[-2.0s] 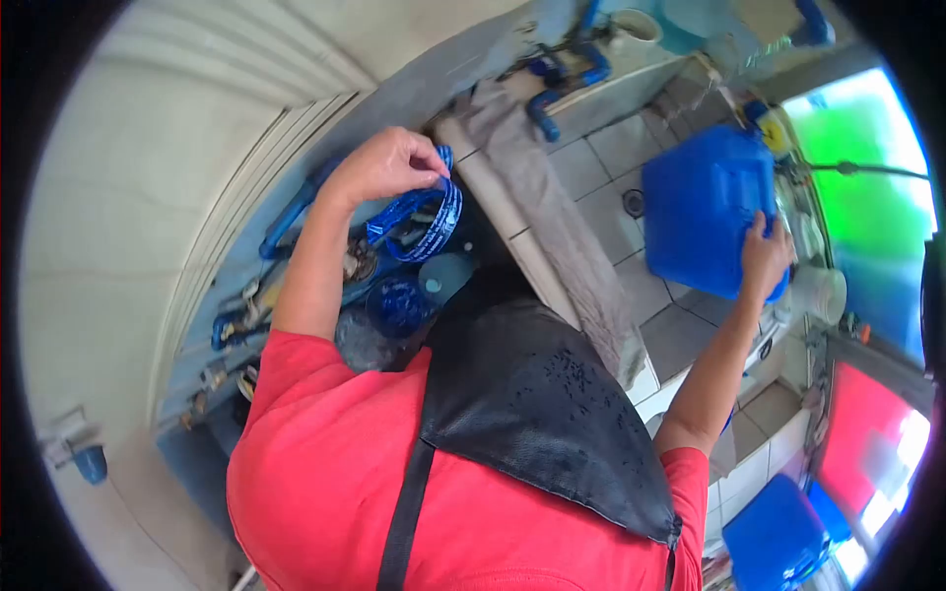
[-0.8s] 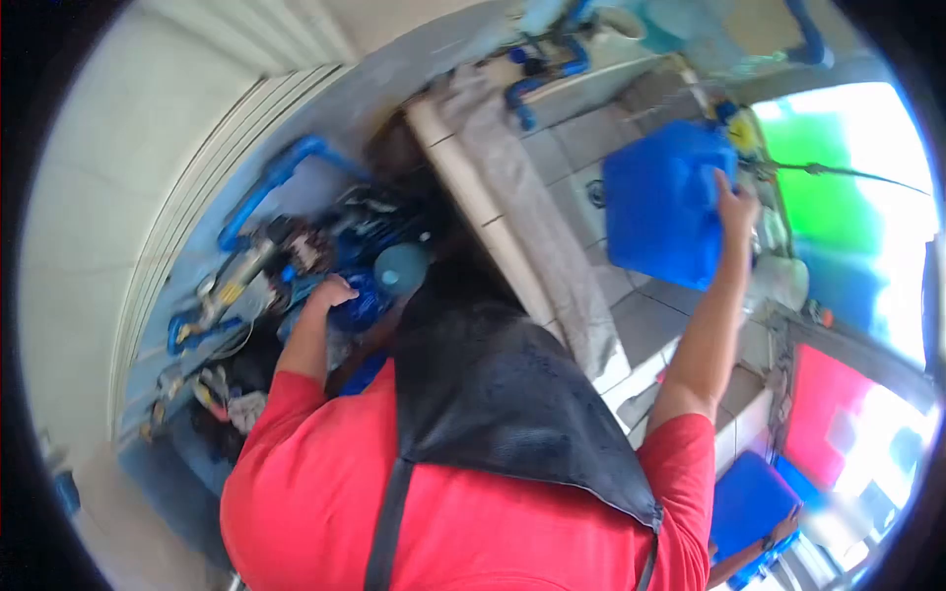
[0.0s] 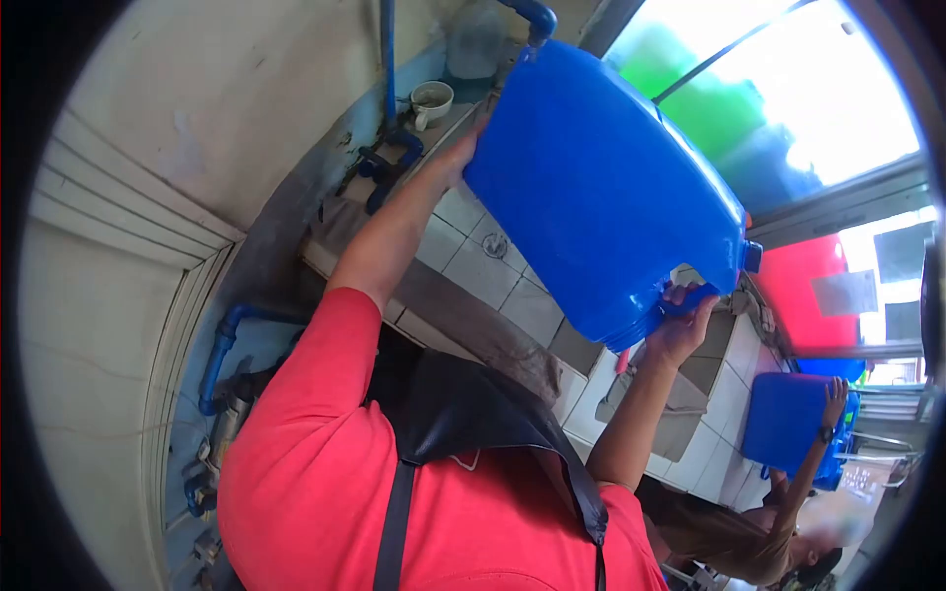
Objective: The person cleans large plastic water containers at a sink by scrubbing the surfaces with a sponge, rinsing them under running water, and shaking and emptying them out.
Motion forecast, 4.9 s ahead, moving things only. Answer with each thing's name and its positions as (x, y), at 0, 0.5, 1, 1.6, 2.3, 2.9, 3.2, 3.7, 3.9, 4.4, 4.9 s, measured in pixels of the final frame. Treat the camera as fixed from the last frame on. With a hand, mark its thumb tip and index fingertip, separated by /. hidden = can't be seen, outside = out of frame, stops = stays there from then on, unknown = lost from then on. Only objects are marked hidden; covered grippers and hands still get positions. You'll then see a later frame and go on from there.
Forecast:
blue rectangular jerrycan: (603, 192) (549, 230) (494, 203) (494, 203) (502, 190) (502, 187) (506, 183) (493, 190) (493, 194) (484, 179) (492, 191)
white scrub brush: hidden hidden (659, 283) (659, 283) (656, 232) (552, 120) (593, 198) (661, 286) stops
left hand: (488, 109)/(508, 133) (530, 130)/(531, 123) (504, 227)/(478, 211) (533, 144)/(504, 103) (532, 151)/(515, 148) (527, 165)/(511, 167) (532, 142)/(515, 143) (533, 126)/(513, 128) (529, 132)/(508, 120) (526, 133)/(504, 87) (520, 135)/(500, 90)
right hand: (719, 297)/(695, 282) (591, 193)/(585, 215) (474, 95)/(474, 105) (634, 239)/(636, 239) (660, 254)/(666, 246) (571, 149)/(561, 138) (607, 231)/(606, 218) (656, 307)/(662, 303) (653, 295)/(658, 293) (562, 302)/(569, 300) (550, 310)/(554, 317)

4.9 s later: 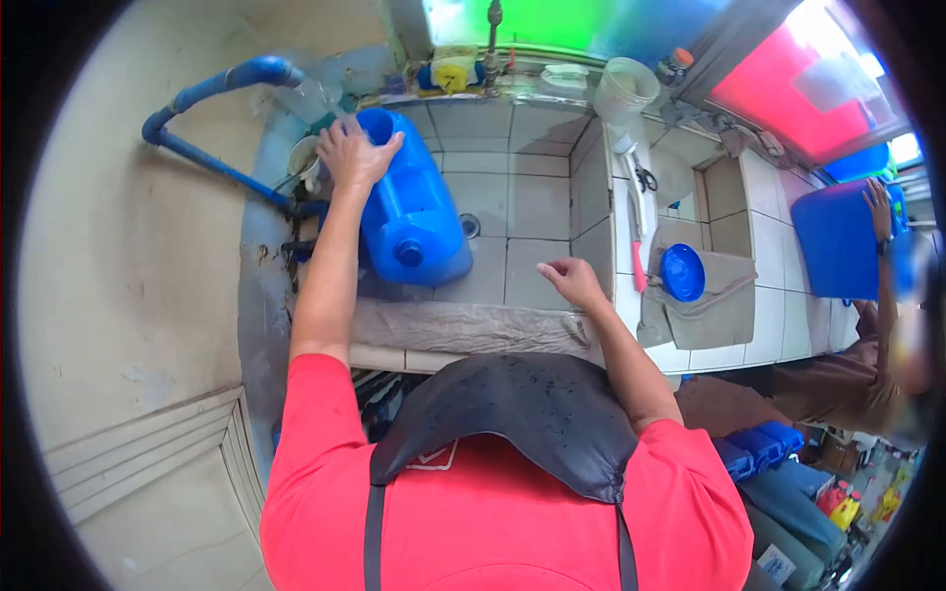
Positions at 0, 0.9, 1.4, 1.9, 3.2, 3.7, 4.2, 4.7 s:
blue rectangular jerrycan: (409, 199) (490, 115) (484, 195) (517, 167) (824, 351) (827, 330) (778, 310) (778, 310)
wide round blue lid: (681, 272) (681, 272) (681, 272) (681, 272) (681, 272) (681, 272) (709, 279) (839, 319)
left hand: (397, 133)/(348, 109) (349, 198)/(353, 173) (350, 150)/(362, 154) (416, 175)/(443, 170) (836, 390)/(869, 361) (807, 348)/(836, 315) (689, 306)/(725, 259) (728, 343)/(761, 296)
right hand: (540, 267)/(551, 268) (687, 126)/(655, 110) (628, 156)/(608, 172) (682, 138)/(653, 120) (802, 398)/(798, 375) (810, 337)/(846, 391) (818, 356)/(830, 376) (829, 341)/(844, 322)

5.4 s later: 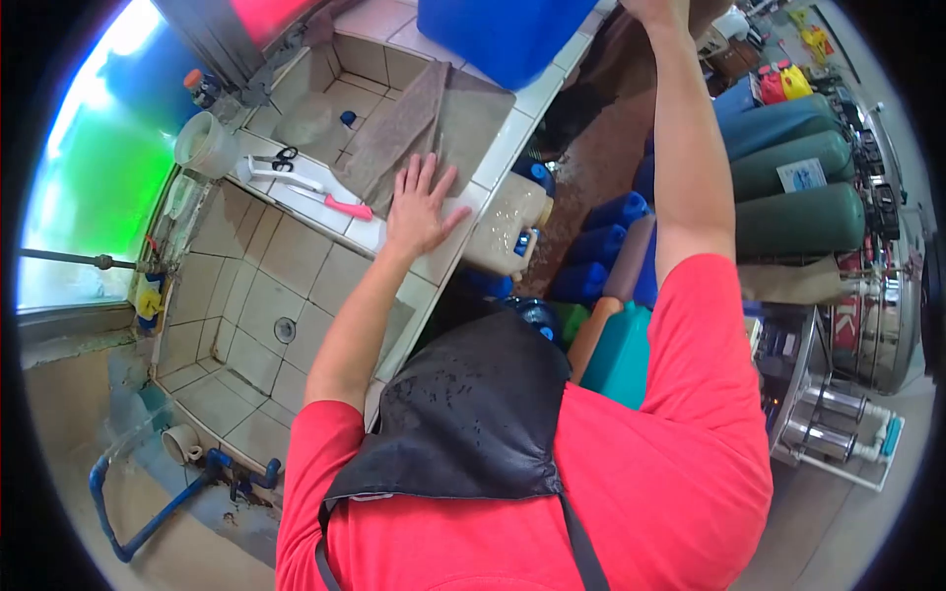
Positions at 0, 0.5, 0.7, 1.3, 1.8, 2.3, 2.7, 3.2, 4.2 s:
round translucent blue water jug: (532, 321) (532, 321) (532, 321) (532, 321) (530, 320) (544, 323) (581, 320) (647, 324) (206, 396)
small light blue jug cap: hidden (545, 334) (545, 334) (545, 334) (548, 329) (550, 323) (597, 311) (738, 314) (148, 377)
right hand: outside (546, 340)/(558, 339) (538, 361)/(548, 360) (531, 347)/(552, 328) (529, 341)/(541, 325) (545, 333)/(551, 317) (592, 326)/(594, 308) (720, 332)/(726, 286) (162, 402)/(143, 357)

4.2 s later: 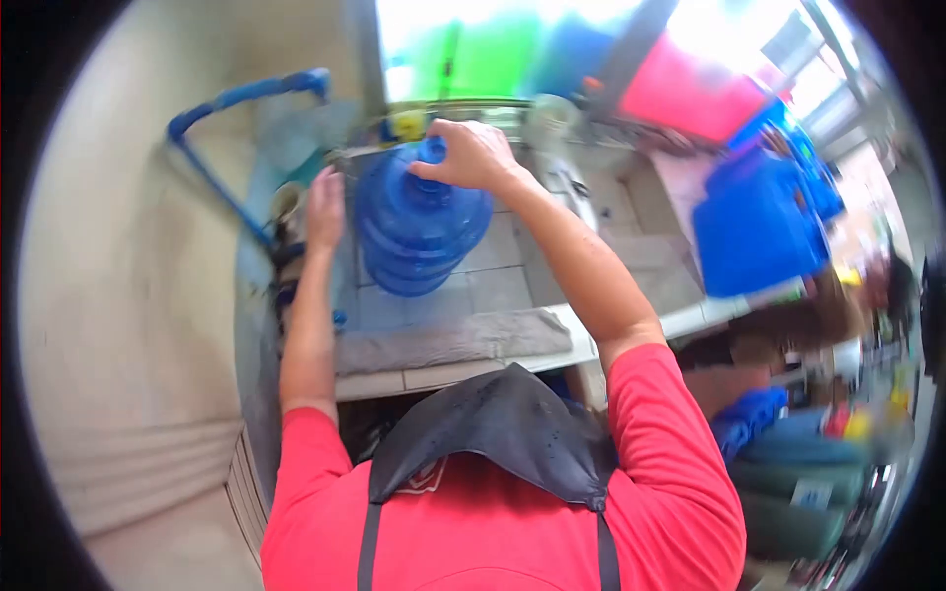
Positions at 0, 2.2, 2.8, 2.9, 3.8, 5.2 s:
round translucent blue water jug: (420, 217) (390, 241) (392, 219) (392, 222) (387, 220) (431, 210)
worn scouring sponge: hidden (355, 164) hidden hidden (419, 171) (442, 213)
small light blue jug cap: (433, 149) hidden hidden hidden (391, 156) hidden
left hand: (334, 177)/(329, 169) (386, 197)/(353, 174) (376, 185)/(354, 159) (375, 202)/(358, 177) (407, 154)/(396, 157) (356, 174)/(357, 178)
right hand: (413, 171)/(434, 140) (363, 170)/(357, 142) (342, 158)/(354, 154) (333, 195)/(337, 173) (414, 190)/(426, 164) (453, 203)/(456, 175)

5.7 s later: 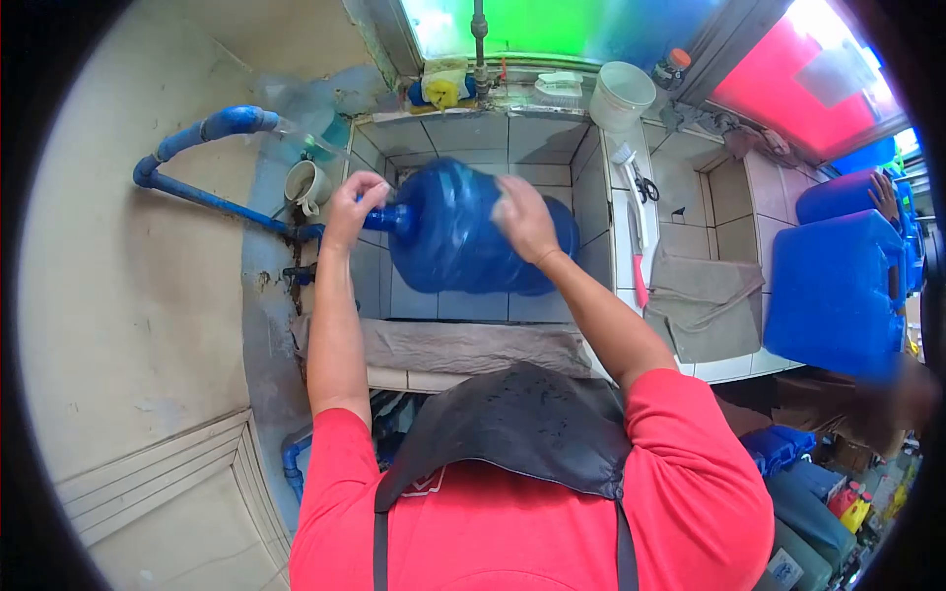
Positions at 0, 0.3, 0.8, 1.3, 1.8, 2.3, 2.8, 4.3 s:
round translucent blue water jug: (473, 229) (470, 240) (467, 247) (432, 218) (440, 220) (462, 216) (463, 192) (403, 207)
worn scouring sponge: (504, 211) (497, 192) (492, 212) (561, 216) (558, 217) (463, 190) (487, 204) hidden
small light blue jug cap: hidden hidden (359, 203) (256, 198) (292, 179) (347, 180) (347, 168) hidden
left hand: (386, 192)/(383, 191) (382, 171)/(376, 171) (384, 182)/(380, 188) (270, 177)/(277, 168) (314, 160)/(315, 159) (379, 167)/(364, 169) (376, 150)/(349, 160) (370, 131)/(356, 126)
right hand: (504, 203)/(502, 180) (501, 180)/(498, 180) (496, 207)/(496, 189) (561, 177)/(524, 190) (555, 185)/(532, 209) (460, 179)/(471, 158) (486, 201)/(511, 171) (292, 144)/(309, 153)

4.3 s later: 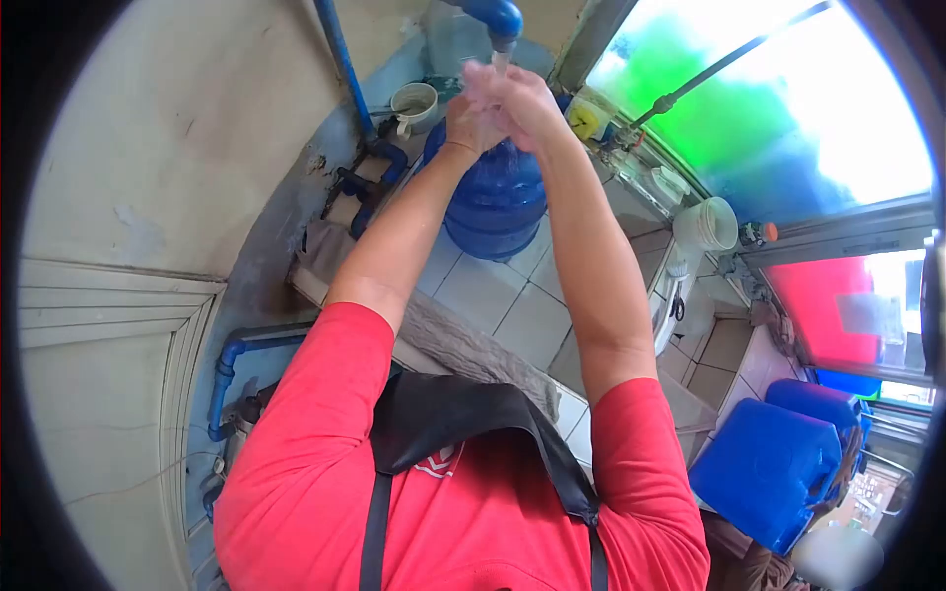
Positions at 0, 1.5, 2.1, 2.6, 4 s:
round translucent blue water jug: (492, 192) (513, 200) (521, 194) (524, 220) (505, 195)
left hand: (515, 110)/(506, 95) (565, 118)/(539, 122) (580, 102)/(551, 112) (540, 159)/(541, 145) (521, 116)/(508, 94)
right hand: (468, 70)/(472, 90) (474, 168)/(506, 122) (483, 168)/(522, 127) (509, 203)/(555, 172) (540, 344)/(551, 346)

